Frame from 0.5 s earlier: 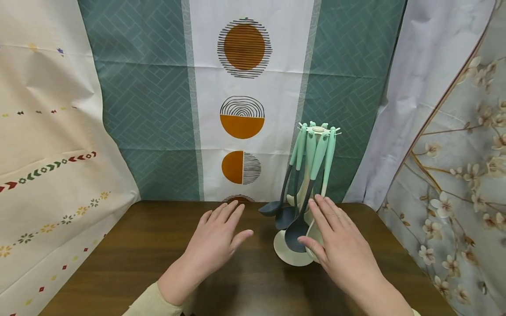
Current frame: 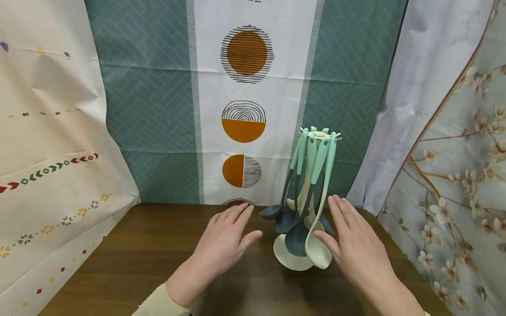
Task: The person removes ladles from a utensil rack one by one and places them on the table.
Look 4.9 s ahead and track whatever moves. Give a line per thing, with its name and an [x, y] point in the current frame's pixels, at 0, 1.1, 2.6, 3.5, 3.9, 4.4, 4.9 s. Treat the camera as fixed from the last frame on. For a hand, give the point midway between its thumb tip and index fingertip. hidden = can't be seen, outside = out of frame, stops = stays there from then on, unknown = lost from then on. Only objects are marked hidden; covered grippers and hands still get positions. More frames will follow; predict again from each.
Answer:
white utensil rack with hanging utensils: [307, 191] [307, 191] [309, 192] [317, 195] [316, 196] [322, 198] [323, 197]
left hand: [254, 220] [275, 211] [297, 199] [303, 201] [300, 200] stops
right hand: [320, 217] [333, 187] [318, 189] [323, 192] [322, 195] [326, 199] [326, 197]

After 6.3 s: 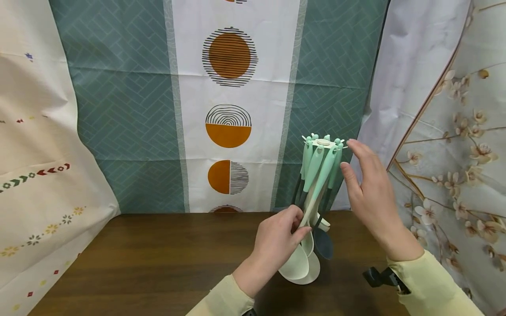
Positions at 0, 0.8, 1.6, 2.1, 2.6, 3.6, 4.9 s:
white ladle with mint handle: [308, 209] [297, 207] [290, 208] [291, 211] [290, 212] [266, 214] [224, 225]
left hand: [305, 227] [292, 223] [284, 224] [285, 228] [286, 227] [262, 230] [215, 243]
right hand: [344, 153] [333, 144] stops

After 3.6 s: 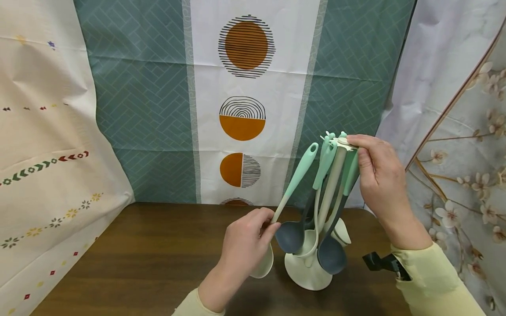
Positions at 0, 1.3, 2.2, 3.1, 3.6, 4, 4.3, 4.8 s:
white ladle with mint handle: [280, 210] [236, 218] [204, 222] [182, 229] [169, 234] [160, 234] [154, 237] [148, 238]
left hand: [276, 225] [228, 236] [197, 237] [176, 239] [162, 242] [152, 243] [149, 244] [142, 246]

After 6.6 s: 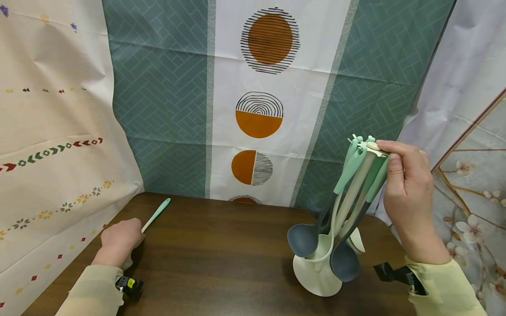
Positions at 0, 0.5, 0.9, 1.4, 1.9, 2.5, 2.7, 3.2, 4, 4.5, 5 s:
white ladle with mint handle: [143, 230] [152, 218] [138, 237] stops
left hand: [137, 239] [144, 226] [156, 216] [183, 203] [208, 200] [236, 201] [248, 202] [276, 207] [315, 211] [323, 214] [324, 216]

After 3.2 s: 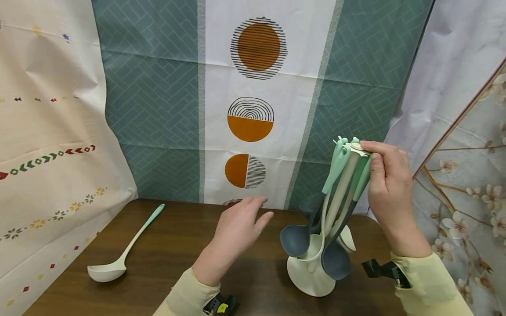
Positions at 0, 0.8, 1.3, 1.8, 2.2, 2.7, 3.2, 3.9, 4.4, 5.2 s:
dark gray ladle with mint handle: [318, 209] [317, 208] [318, 208] [318, 208] [317, 208] [315, 207] [315, 207] [313, 206] [308, 204] [305, 202]
left hand: [267, 209] [305, 211] [313, 214] [314, 216] [311, 217] [310, 218] [310, 218] [308, 216] [305, 215] [302, 213]

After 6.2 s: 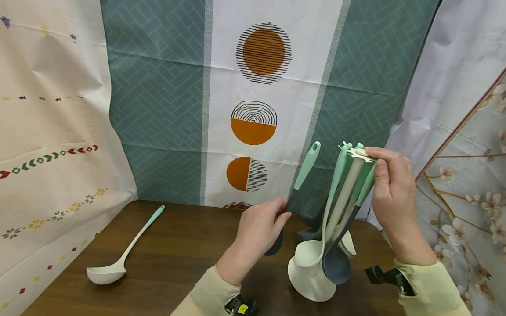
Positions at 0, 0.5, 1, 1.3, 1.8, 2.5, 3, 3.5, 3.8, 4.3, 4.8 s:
dark gray ladle with mint handle: [289, 204] [281, 203] [275, 204] [272, 205] [270, 207] [254, 212] [243, 214] [235, 217] [231, 219] [221, 223] [214, 225]
left hand: [286, 215] [279, 215] [273, 216] [270, 216] [267, 217] [252, 222] [238, 225] [229, 228] [226, 230] [216, 232] [210, 235]

